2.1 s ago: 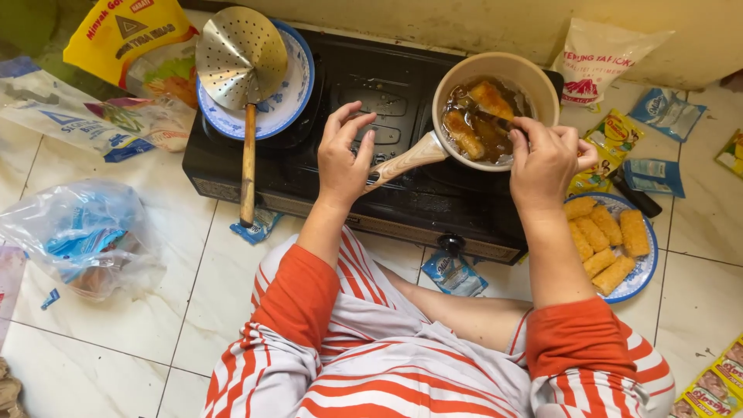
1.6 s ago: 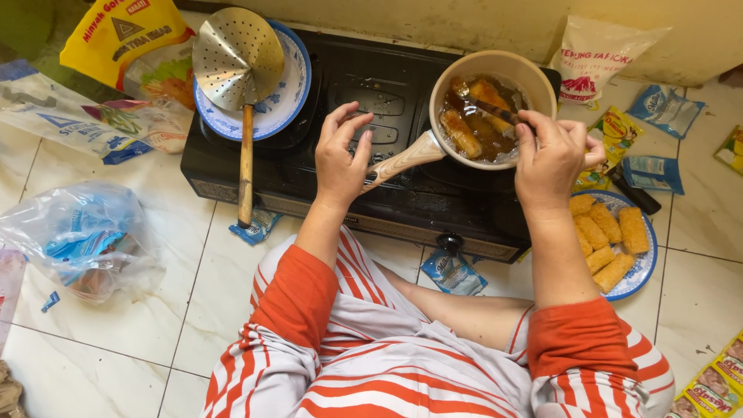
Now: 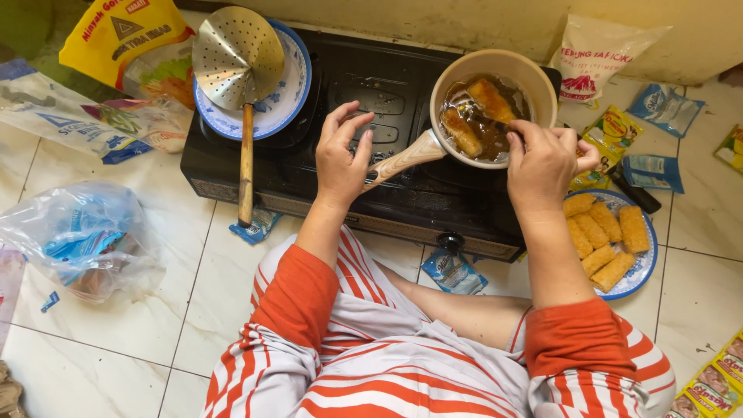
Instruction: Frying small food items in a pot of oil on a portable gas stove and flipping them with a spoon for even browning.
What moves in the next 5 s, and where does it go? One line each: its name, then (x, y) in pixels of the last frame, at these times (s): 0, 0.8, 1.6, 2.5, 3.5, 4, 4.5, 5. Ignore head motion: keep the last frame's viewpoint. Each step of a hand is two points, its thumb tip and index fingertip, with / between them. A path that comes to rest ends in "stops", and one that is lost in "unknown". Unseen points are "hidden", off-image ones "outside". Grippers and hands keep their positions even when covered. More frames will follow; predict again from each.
metal spoon with dark wooden handle: (497, 125) (502, 111) (544, 126) (529, 128) (495, 122) (504, 113) (516, 115) (513, 133)
right hand: (511, 131)/(514, 124) (524, 122)/(527, 112) (579, 124)/(577, 124) (563, 125)/(561, 122) (509, 133)/(516, 122) (526, 126)/(530, 114) (550, 120)/(547, 115) (526, 129)/(526, 126)

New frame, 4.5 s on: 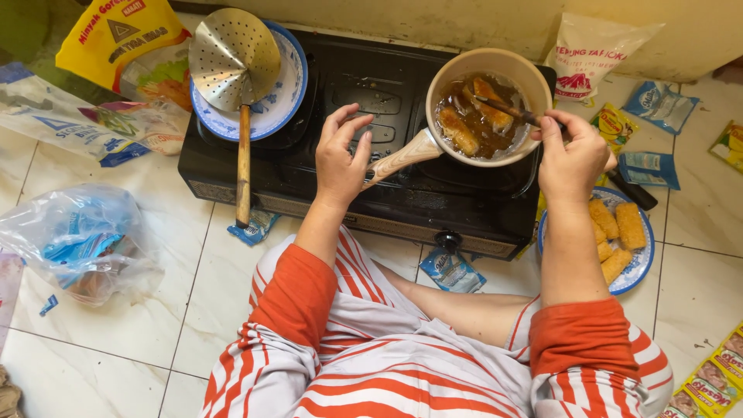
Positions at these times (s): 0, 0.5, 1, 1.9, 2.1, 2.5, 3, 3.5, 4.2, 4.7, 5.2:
metal spoon with dark wooden handle: (513, 113) (511, 131) (488, 121) (498, 110) (516, 108) (528, 109) (527, 113) (534, 133) (515, 137) (493, 125) (486, 120)
right hand: (548, 118)/(545, 113) (524, 127)/(523, 124) (496, 128)/(503, 122) (511, 119)/(518, 111) (535, 118)/(539, 110) (567, 118)/(562, 117) (570, 119)/(563, 123) (570, 119)/(568, 125) (530, 136)/(528, 133) (509, 136)/(511, 124) (514, 134)/(514, 119)

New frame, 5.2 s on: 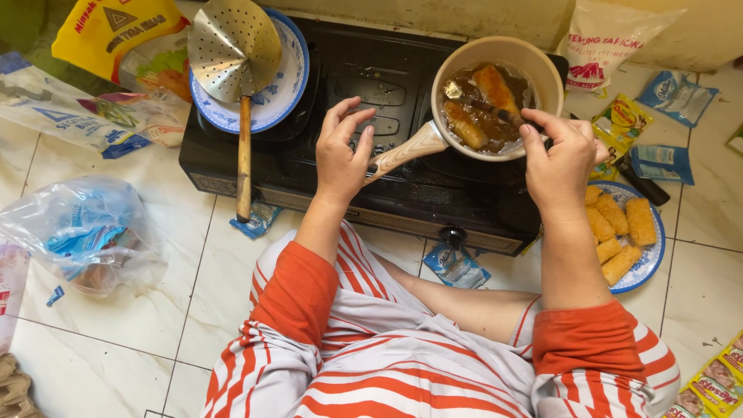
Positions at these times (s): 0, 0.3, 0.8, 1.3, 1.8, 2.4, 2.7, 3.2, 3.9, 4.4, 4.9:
metal spoon with dark wooden handle: (495, 111) (511, 118) (523, 112) (505, 121) (501, 115) (509, 109) (521, 123) (537, 128) (534, 114) (533, 124) (541, 133)
right hand: (524, 126)/(524, 112) (539, 130)/(536, 117) (552, 126)/(548, 114) (522, 132)/(523, 120) (519, 125)/(524, 111) (540, 123)/(542, 109) (562, 134)/(558, 120) (579, 133)/(576, 128) (569, 120)/(566, 113) (575, 127)/(572, 123) (583, 131)/(581, 129)

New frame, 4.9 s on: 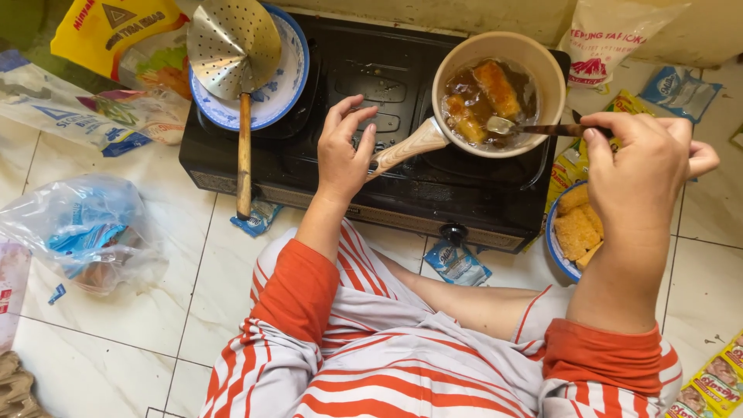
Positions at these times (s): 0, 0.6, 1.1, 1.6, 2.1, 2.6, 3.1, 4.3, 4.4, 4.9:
metal spoon with dark wooden handle: (546, 129) (550, 137) (542, 126) (543, 118) (541, 113) (543, 113) (546, 118) (524, 135) (527, 135) (537, 114)
right hand: (588, 127)/(586, 125) (579, 130)/(577, 131) (577, 123)/(578, 121) (575, 121)/(573, 116) (579, 118)/(576, 112) (579, 119)/(577, 113) (580, 123)/(578, 119) (543, 137)/(539, 130) (546, 134)/(540, 130) (570, 125)/(568, 117)

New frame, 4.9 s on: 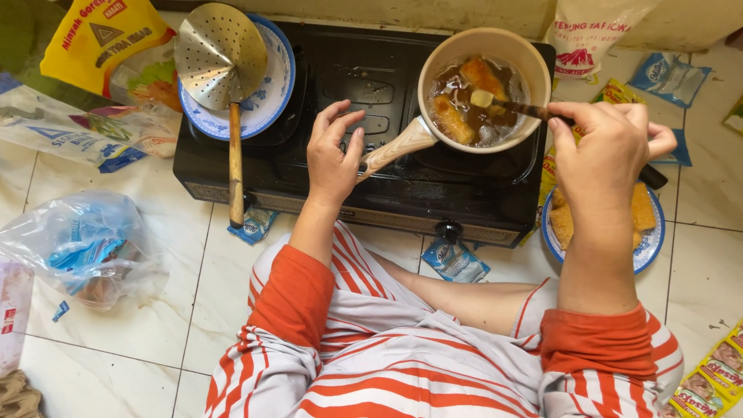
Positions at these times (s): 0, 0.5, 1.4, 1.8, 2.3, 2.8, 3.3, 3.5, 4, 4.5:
metal spoon with dark wooden handle: (520, 108) (500, 117) (487, 104) (500, 101) (508, 116) (491, 105) (486, 97) (496, 94) (520, 89) (547, 79)
left hand: (360, 135)/(363, 116) (360, 135)/(363, 116) (361, 134)/(363, 115) (361, 135)/(363, 116) (361, 136)/(363, 117) (361, 137)/(363, 118) (359, 136)/(362, 117) (359, 136)/(361, 117) (356, 136)/(359, 118) (333, 128)/(337, 115)
right hand: (552, 117)/(551, 110) (515, 122)/(515, 113) (518, 120)/(519, 104) (529, 112)/(523, 104) (518, 118)/(522, 109) (508, 112)/(513, 102) (510, 108)/(514, 98) (521, 104)/(526, 95) (543, 99)/(542, 93) (577, 93)/(575, 88)

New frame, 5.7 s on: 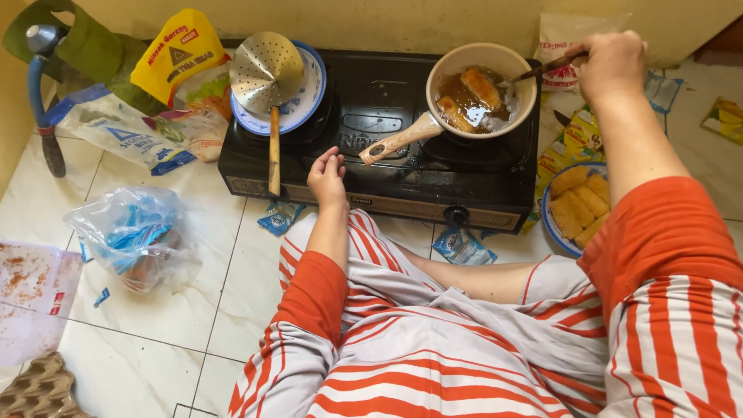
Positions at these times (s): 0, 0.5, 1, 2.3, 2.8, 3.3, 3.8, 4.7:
metal spoon with dark wooden handle: (548, 67) (539, 94) (537, 109) (505, 61) (507, 66) (505, 76) (504, 77) (510, 72)
right hand: (579, 53)/(571, 49) (575, 78)/(567, 73) (572, 93)/(575, 81) (534, 60)/(529, 53) (533, 57)/(528, 51) (533, 67)/(531, 61) (536, 68)/(531, 64) (549, 59)/(544, 53)

